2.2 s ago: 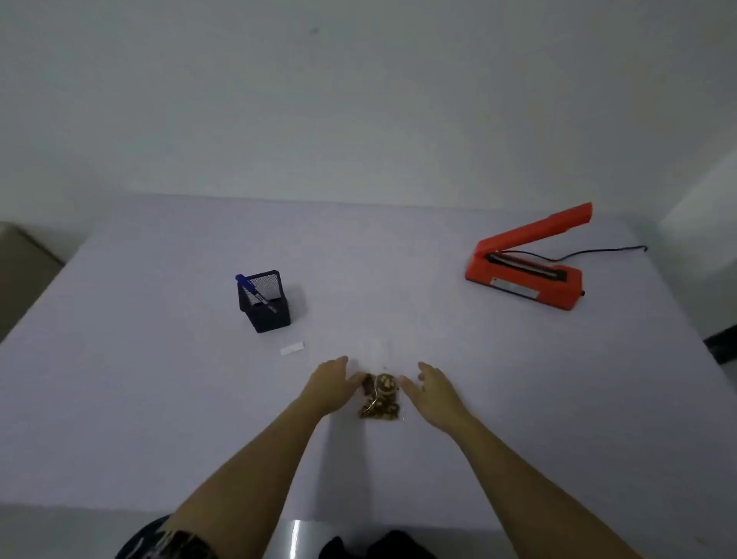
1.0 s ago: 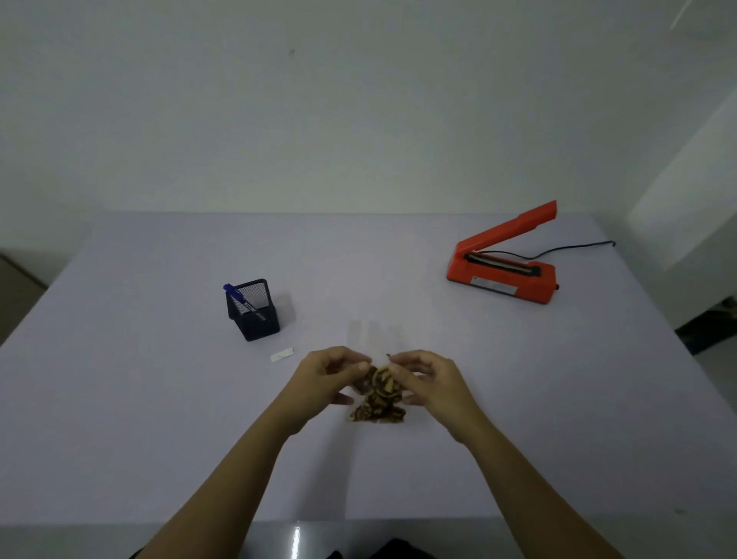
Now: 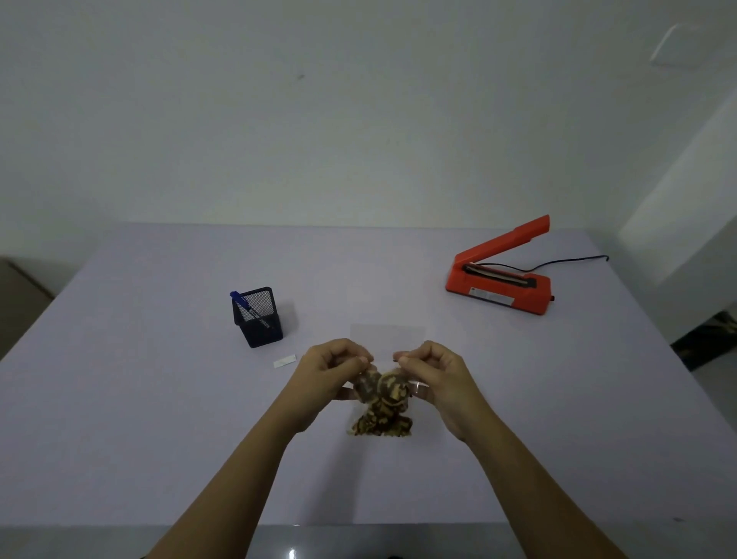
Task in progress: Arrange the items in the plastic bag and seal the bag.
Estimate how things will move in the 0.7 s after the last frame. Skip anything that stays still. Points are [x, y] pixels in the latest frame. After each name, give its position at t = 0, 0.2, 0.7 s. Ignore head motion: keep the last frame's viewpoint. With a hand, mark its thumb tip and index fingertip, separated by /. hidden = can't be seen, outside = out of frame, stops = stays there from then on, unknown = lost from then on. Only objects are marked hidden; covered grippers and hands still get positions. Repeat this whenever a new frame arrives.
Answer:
right hand: [398, 361]/[407, 367] [397, 364]/[397, 353] [402, 359]/[404, 360]

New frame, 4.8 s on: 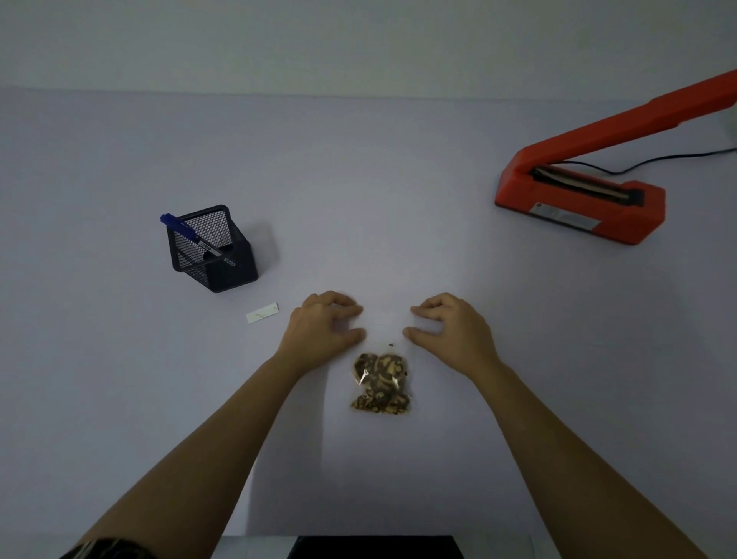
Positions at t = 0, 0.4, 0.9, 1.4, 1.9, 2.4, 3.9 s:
clear plastic bag of dried brown pieces: [381, 371] [387, 383] [387, 383] [387, 383] [387, 383] [387, 383] [519, 378]
red heat sealer: [582, 194] [582, 194] [582, 194] [590, 189] [589, 259] [581, 286] [581, 286]
left hand: [365, 329]/[361, 308] [373, 285]/[372, 264] [501, 208]/[488, 187] [527, 204]/[520, 179] [499, 273]/[507, 228] [478, 292]/[475, 239] [510, 350]/[519, 357]
right hand: [405, 329]/[411, 307] [434, 292]/[432, 282] [574, 249]/[618, 232] [613, 243]/[659, 208] [611, 336]/[673, 297] [618, 359]/[680, 337] [540, 364]/[550, 353]

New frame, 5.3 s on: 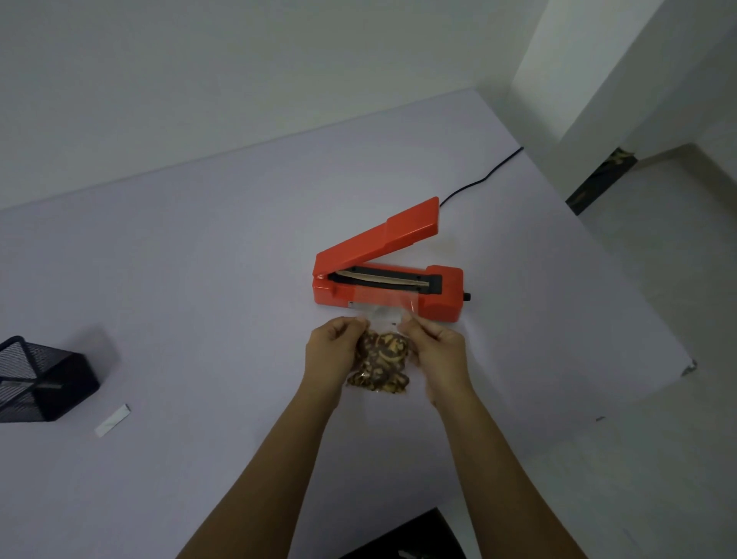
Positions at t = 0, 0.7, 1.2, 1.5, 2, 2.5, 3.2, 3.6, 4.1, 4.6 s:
clear plastic bag of dried brown pieces: [380, 352] [385, 326] stops
left hand: [363, 317]/[372, 331] [362, 297]/[365, 316] [363, 293]/[366, 313] [361, 296]/[363, 316] [363, 293]/[364, 315] [362, 294]/[360, 318] [362, 296]/[364, 317] stops
right hand: [402, 317]/[401, 312] [443, 156]/[450, 132] [451, 213]/[439, 210] [461, 242]/[457, 233] [461, 258]/[458, 249] [463, 259]/[463, 244] [463, 261]/[463, 245] [463, 258]/[465, 241] [451, 192]/[452, 165] [454, 162]/[451, 136]

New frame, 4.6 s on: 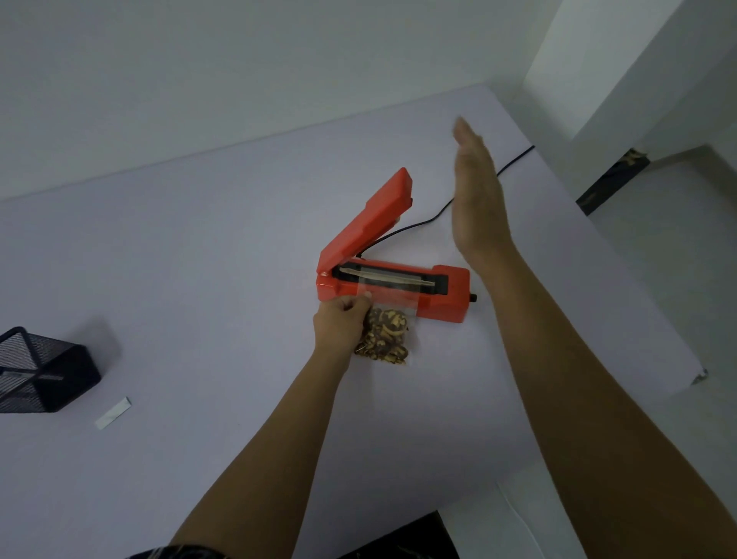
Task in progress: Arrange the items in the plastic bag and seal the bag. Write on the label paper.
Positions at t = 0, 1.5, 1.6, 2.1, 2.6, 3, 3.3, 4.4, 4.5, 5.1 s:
clear plastic bag of dried brown pieces: [386, 325] [397, 327] [398, 328] [332, 369] [233, 451] [237, 443] [241, 432] [193, 452] stops
red heat sealer: [393, 282] [391, 281] [390, 281] [413, 265] stops
left hand: [364, 293]/[367, 312] [373, 287]/[376, 288] [373, 288]/[377, 291] [305, 334]/[316, 333] [211, 420]/[222, 423] [213, 418]/[220, 415] [211, 408]/[217, 407] [15, 440]/outside [2, 432]/outside [34, 393]/outside
right hand: [464, 160]/[462, 133] [461, 276]/[461, 257] [461, 276]/[463, 258] [436, 309]/[427, 304] [253, 405]/[251, 398] [251, 400]/[250, 394] [260, 385]/[260, 382] [124, 337]/[121, 328] [44, 349]/[44, 336] outside

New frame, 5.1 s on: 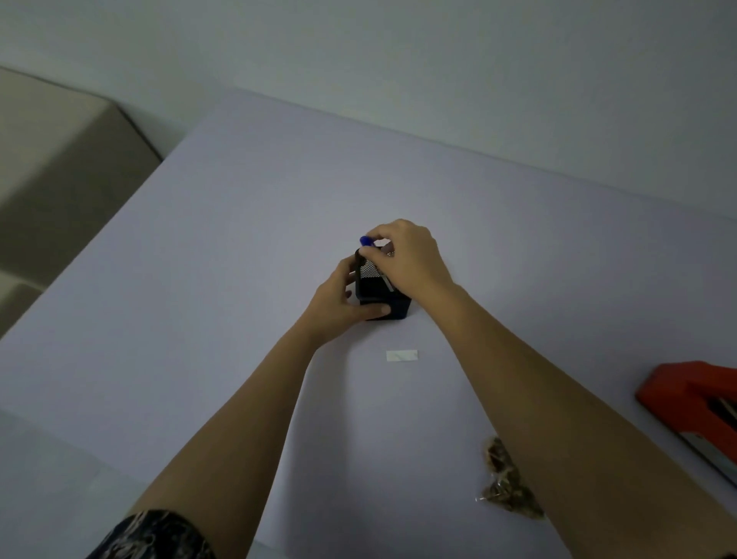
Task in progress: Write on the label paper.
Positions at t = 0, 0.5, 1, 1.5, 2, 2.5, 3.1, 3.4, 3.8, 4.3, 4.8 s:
blue marker pen: [377, 263] [441, 258] [453, 285] [452, 308] [492, 321] [486, 359] [471, 366] [472, 366] [473, 365] [461, 377] [448, 373]
small blue pen cap: hidden [395, 274] [417, 307] [387, 326] [358, 345] [335, 360] stops
left hand: [388, 308]/[366, 257] [382, 300]/[368, 243] [420, 312]/[414, 301] [415, 347]/[412, 339] [338, 359]/[336, 359] [403, 367]/[401, 350] [403, 380]/[407, 363] [399, 376]/[404, 363] [404, 377]/[409, 362] [405, 364]/[408, 359] [404, 365]/[392, 355]
right hand: [365, 243]/[365, 235] [487, 239]/[474, 239] [442, 269]/[427, 296] [470, 297]/[462, 311] [479, 301]/[461, 315] [454, 328]/[457, 335] [435, 333]/[443, 341] [438, 332]/[445, 340] [437, 331]/[445, 339] [420, 343]/[427, 349] [404, 358]/[411, 362]

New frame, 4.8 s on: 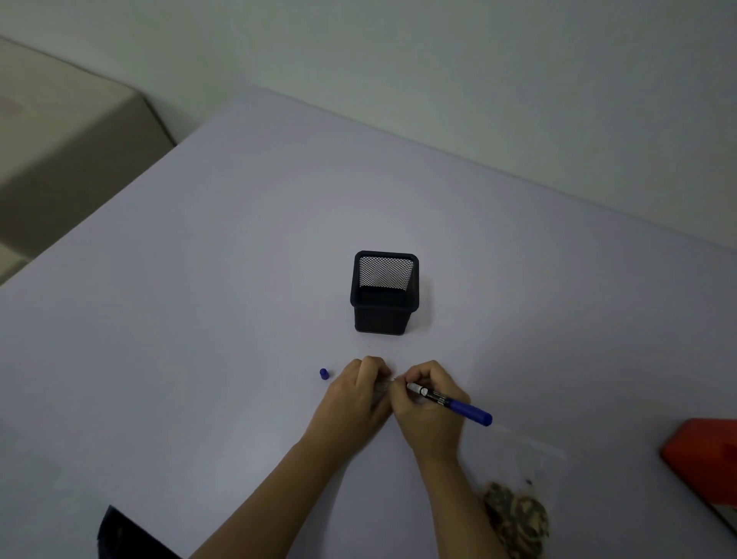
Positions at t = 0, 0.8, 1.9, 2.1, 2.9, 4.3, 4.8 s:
blue marker pen: [444, 401] [447, 396] [441, 396] [439, 396] [440, 397] [428, 405] [421, 405]
left hand: [396, 387]/[384, 373] [376, 381]/[378, 370] stops

